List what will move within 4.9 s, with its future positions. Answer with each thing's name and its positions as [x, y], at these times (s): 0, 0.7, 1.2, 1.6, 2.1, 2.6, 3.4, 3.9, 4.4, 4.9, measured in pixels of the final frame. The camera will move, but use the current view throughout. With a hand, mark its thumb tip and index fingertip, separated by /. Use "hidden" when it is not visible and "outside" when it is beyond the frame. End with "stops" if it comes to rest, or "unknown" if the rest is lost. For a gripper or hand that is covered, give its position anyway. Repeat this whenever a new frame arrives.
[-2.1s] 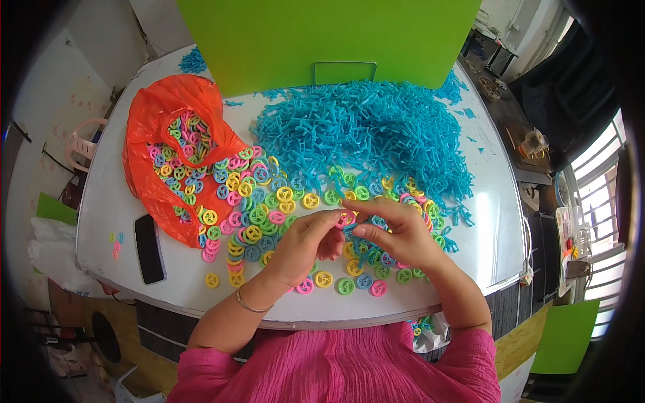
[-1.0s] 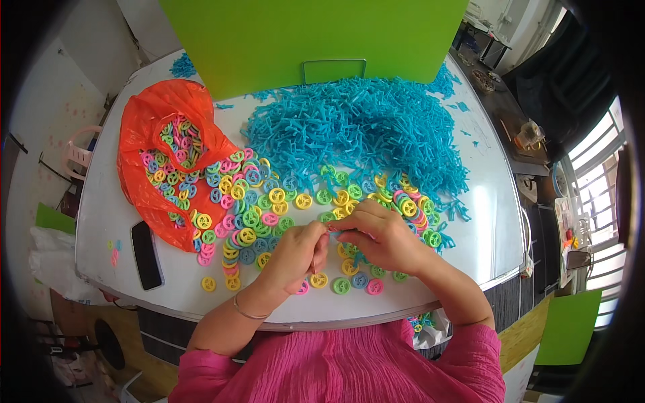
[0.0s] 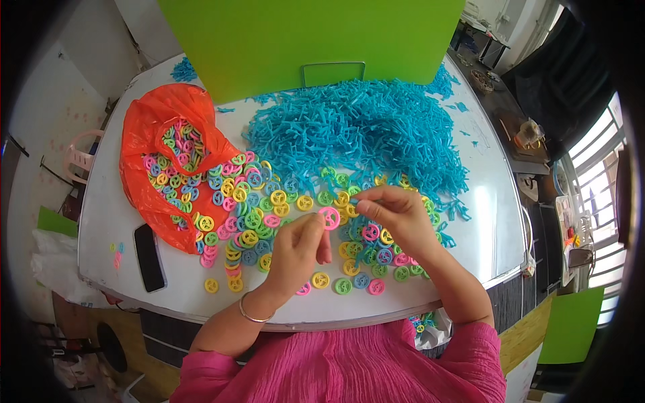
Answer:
pink plastic wheel: [329, 218] [336, 219] [337, 222] [339, 228] [344, 240] [341, 226] [333, 216] [365, 224] [366, 230] [367, 232]
teal plastic toy frame: [352, 243] [355, 243] [353, 245] [351, 247] [363, 250] [356, 243] [352, 210] [375, 207] [368, 208] [365, 210]
left hand: [320, 212]/[326, 244] [328, 217]/[334, 236] [329, 216]/[334, 237] [327, 215]/[335, 238] [335, 222]/[343, 242] [332, 219]/[338, 240] [326, 209]/[336, 214] [305, 199]/[304, 194] [272, 195]/[267, 179] [305, 210]/[304, 199]
right hand: [362, 209]/[356, 200] [351, 227]/[348, 214] [348, 231]/[348, 216] [351, 226]/[344, 217] [363, 234]/[351, 229] [353, 223]/[360, 215] [372, 201]/[356, 193] [377, 198]/[374, 186] [370, 210]/[362, 195] [361, 216]/[358, 203]

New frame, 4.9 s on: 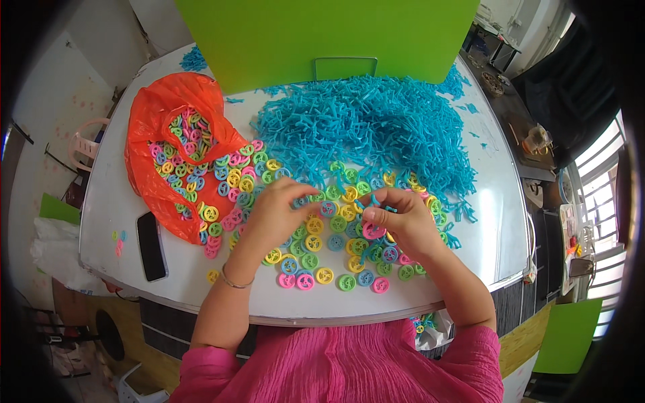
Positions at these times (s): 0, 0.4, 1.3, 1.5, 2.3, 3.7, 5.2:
pink plastic wheel: [373, 229] [369, 229] [350, 236] [358, 240] [390, 256] hidden hidden
teal plastic toy frame: [371, 207] [365, 207] [361, 218] [359, 217] [417, 253] hidden hidden
pink plastic wheel: hidden [329, 208] [346, 211] [346, 212] [400, 254] hidden hidden
green plastic wheel: hidden hidden hidden hidden hidden [308, 180] [351, 231]
teal plastic toy frame: hidden hidden hidden hidden hidden [342, 176] [362, 238]
left hand: [310, 204]/[310, 193] [334, 217]/[326, 204] [335, 210]/[340, 201] [334, 211]/[340, 203] [289, 175]/[295, 165] [300, 181]/[306, 186] [343, 224]/[350, 233]
right hand: [367, 213]/[364, 199] [361, 215]/[356, 207] [352, 226]/[348, 217] [354, 226]/[354, 209] [413, 260]/[407, 247] [358, 187]/[351, 172] [363, 239]/[355, 221]

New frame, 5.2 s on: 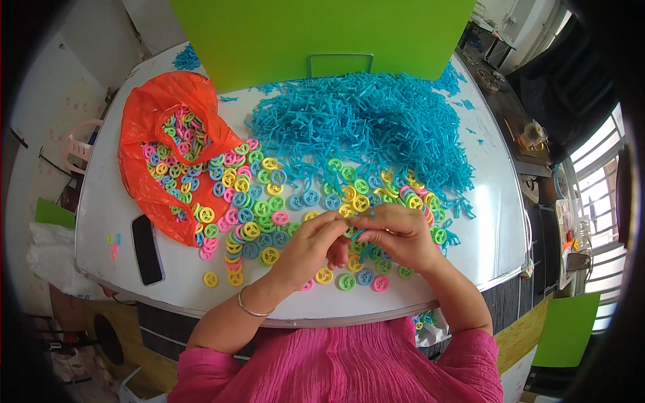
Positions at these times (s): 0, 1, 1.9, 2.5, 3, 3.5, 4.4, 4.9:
green plastic wheel: [350, 230] [349, 218] [357, 214] [361, 228] [380, 217] [376, 224] [354, 235] hidden
teal plastic toy frame: [361, 237] [367, 237] [367, 232] [370, 213] [387, 196] [379, 203] [365, 220] [366, 219]
green plastic wheel: [331, 187] [331, 187] [331, 187] [331, 187] [331, 187] [327, 198] [353, 218] [357, 217]
left hand: [342, 223]/[349, 232] [345, 220]/[342, 233] [350, 220]/[348, 219] [353, 233]/[360, 218] [325, 202]/[326, 190] [330, 207]/[330, 187] [339, 218]/[344, 207] [340, 218]/[345, 205]
right hand: [362, 238]/[354, 219] [367, 222]/[362, 210] [374, 226]/[374, 220] [383, 206]/[366, 207] [389, 199]/[384, 187] [375, 209]/[372, 198] [358, 232]/[356, 213] [363, 232]/[361, 205]

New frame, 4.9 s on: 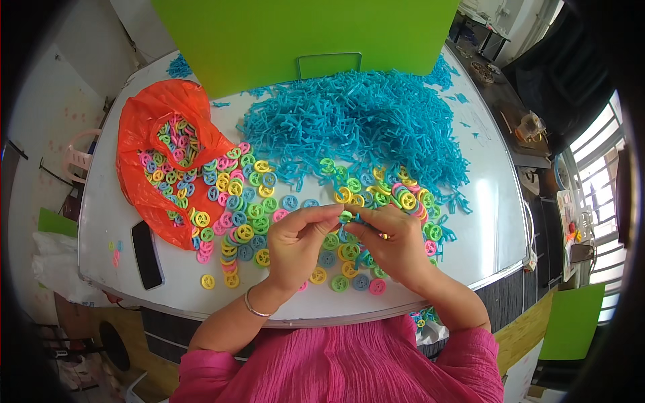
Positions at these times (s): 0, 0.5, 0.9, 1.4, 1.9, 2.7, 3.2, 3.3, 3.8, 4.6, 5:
teal plastic toy frame: [358, 218] [444, 310] hidden hidden hidden hidden hidden hidden hidden hidden hidden
green plastic wheel: [345, 216] [434, 316] hidden hidden hidden hidden hidden hidden hidden hidden hidden
blue plastic wheel: [310, 205] [310, 205] [309, 205] [306, 190] [332, 212] [328, 223] [330, 220] [331, 218] [341, 218] [346, 219] [326, 207]
teal plastic toy frame: hidden hidden hidden [333, 181] [345, 215] [340, 228] [350, 229] [351, 229] [361, 231] [368, 230] [348, 199]
left hand: [331, 218]/[336, 204] [305, 207]/[303, 194] [312, 209]/[304, 202] [307, 192]/[309, 186] [326, 205]/[336, 218] [322, 215]/[325, 235] [322, 216]/[329, 232] [321, 216]/[324, 231] [337, 212]/[344, 236] [348, 222]/[343, 207] [328, 208]/[335, 215]
right hand: [355, 230]/[352, 203] [446, 319]/[430, 297] [395, 245]/[391, 227] [344, 187]/[351, 180] [350, 206]/[344, 209] [341, 222]/[355, 219] [344, 212]/[358, 219] [345, 213]/[358, 218] [353, 201]/[353, 208] [360, 203]/[343, 206] [353, 219]/[355, 175]

